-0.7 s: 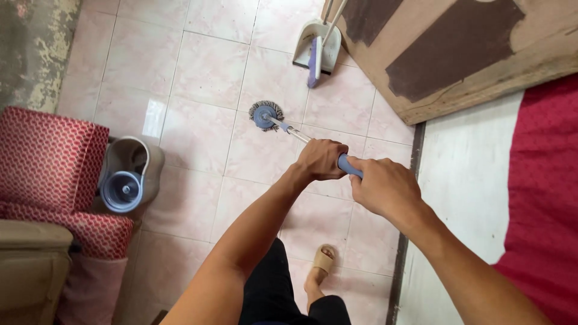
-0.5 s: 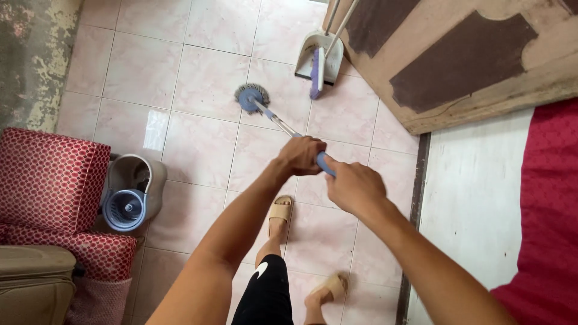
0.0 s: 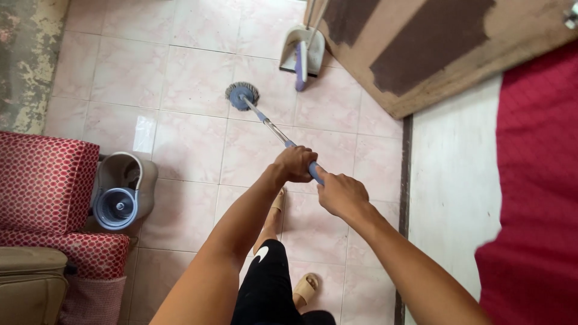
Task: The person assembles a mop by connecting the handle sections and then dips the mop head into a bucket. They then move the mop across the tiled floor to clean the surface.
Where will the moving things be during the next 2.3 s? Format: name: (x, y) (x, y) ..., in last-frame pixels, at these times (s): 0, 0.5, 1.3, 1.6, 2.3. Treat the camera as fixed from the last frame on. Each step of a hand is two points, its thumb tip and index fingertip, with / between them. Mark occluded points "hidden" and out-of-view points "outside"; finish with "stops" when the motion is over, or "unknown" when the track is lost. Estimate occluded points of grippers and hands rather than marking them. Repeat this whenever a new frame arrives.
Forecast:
blue spin mop: (275, 129) (358, 172) (291, 115) (246, 96) (277, 45)
left hand: (311, 173)/(309, 166) (393, 204)/(381, 200) (311, 166)/(314, 148) (258, 154)/(255, 114) (268, 94)/(270, 82)
right hand: (321, 187)/(320, 170) (425, 229)/(416, 211) (312, 175)/(314, 158) (236, 150)/(248, 134) (259, 96)/(260, 89)

